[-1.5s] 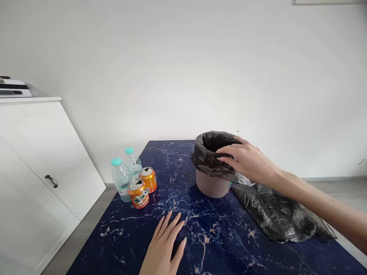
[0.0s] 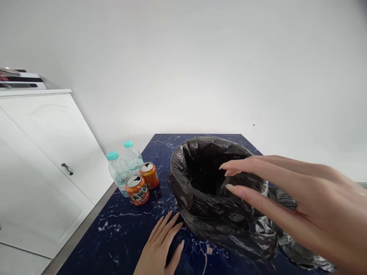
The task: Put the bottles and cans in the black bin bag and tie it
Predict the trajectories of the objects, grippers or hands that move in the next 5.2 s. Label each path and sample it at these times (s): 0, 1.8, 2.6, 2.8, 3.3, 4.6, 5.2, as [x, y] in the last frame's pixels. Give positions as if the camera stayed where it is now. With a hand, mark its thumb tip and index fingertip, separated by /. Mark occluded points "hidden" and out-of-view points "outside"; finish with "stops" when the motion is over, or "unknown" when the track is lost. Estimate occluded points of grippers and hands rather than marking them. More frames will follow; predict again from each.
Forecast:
clear plastic bottle with teal cap: [120, 174] hidden [204, 170] [201, 177] [201, 188] stops
clear plastic bottle with teal cap: [134, 158] [134, 158] [134, 158] [134, 158] hidden [166, 106] [226, 162]
black bin bag: [219, 195] [242, 198] stops
right hand: [242, 195]/[220, 174] [246, 177]/[228, 144] [248, 174]/[221, 155] [250, 173]/[223, 155] [248, 154]/[227, 151] [246, 155]/[231, 148] [249, 154]/[235, 146]

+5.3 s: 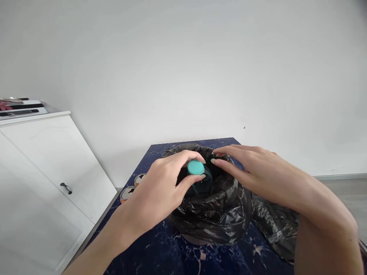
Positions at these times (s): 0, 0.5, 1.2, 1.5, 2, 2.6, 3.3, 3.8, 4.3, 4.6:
clear plastic bottle with teal cap: [200, 177] [199, 198] [199, 198] [199, 198] [199, 198] [199, 198] [199, 198] [199, 198] hidden hidden
orange soda can: [127, 195] [127, 195] [136, 203] [129, 214] [167, 164] [191, 181] stops
orange soda can: [140, 180] [140, 180] [140, 180] [140, 180] [140, 180] [140, 180] [146, 188] [141, 143] [200, 170] [200, 171]
left hand: [204, 173]/[204, 163] [203, 173]/[205, 179] [143, 193]/[130, 182] [130, 207]/[127, 201] [164, 176]/[147, 143] [185, 159]/[176, 151] [149, 182]/[143, 173] [144, 147]/[118, 124] [206, 169]/[189, 143] [209, 169]/[195, 143]
right hand: [216, 160]/[211, 155] [214, 164]/[209, 160] [197, 160]/[191, 154] [197, 161]/[192, 155] [201, 158]/[196, 150] [207, 156]/[200, 150] [202, 162]/[198, 153] [203, 161]/[199, 152] [212, 154]/[204, 153] [215, 152]/[208, 153]

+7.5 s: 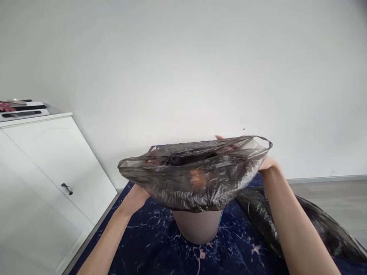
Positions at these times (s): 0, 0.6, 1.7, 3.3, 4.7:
black bin bag: [196, 177] [196, 166] [199, 176] [198, 177] [219, 188]
left hand: [158, 169]/[154, 151] [144, 149]/[156, 140] [178, 159]/[177, 178] [182, 144]/[187, 162] [208, 182]/[222, 182]
right hand: [244, 165]/[220, 143] [239, 132]/[219, 132] [217, 159]/[201, 164] [204, 132]/[202, 142] [182, 177]/[181, 181]

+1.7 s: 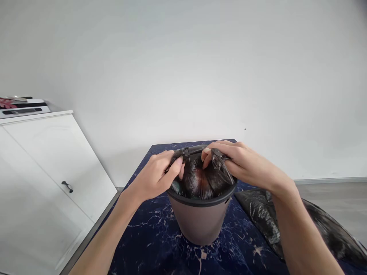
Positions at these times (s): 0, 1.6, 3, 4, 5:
black bin bag: [202, 176] [201, 176] [222, 189] [200, 185] [201, 180]
left hand: [182, 158]/[180, 178] [187, 143]/[191, 161] [215, 181]/[229, 182] [192, 174]/[204, 181] [195, 146]/[201, 147]
right hand: [221, 159]/[204, 163] [209, 130]/[206, 141] [187, 176]/[186, 180] [207, 148]/[209, 179] [214, 149]/[216, 159]

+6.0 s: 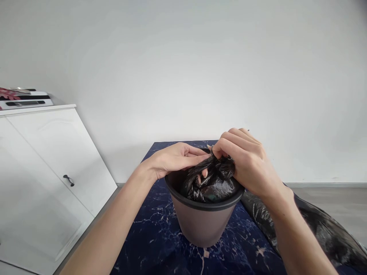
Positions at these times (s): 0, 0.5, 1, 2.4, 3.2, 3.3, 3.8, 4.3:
left hand: [220, 157]/[212, 169] [213, 148]/[205, 158] [211, 162]/[209, 163] [222, 152]/[217, 159] [209, 160]/[191, 153] [209, 158]/[191, 153] [204, 153]/[188, 149] [205, 153]/[188, 148]
right hand: [234, 150]/[224, 162] [247, 161]/[221, 156] [219, 162]/[213, 154] [204, 151]/[205, 160] [218, 158]/[211, 169] [217, 164]/[212, 168] [222, 162]/[211, 165] [234, 160]/[211, 162]

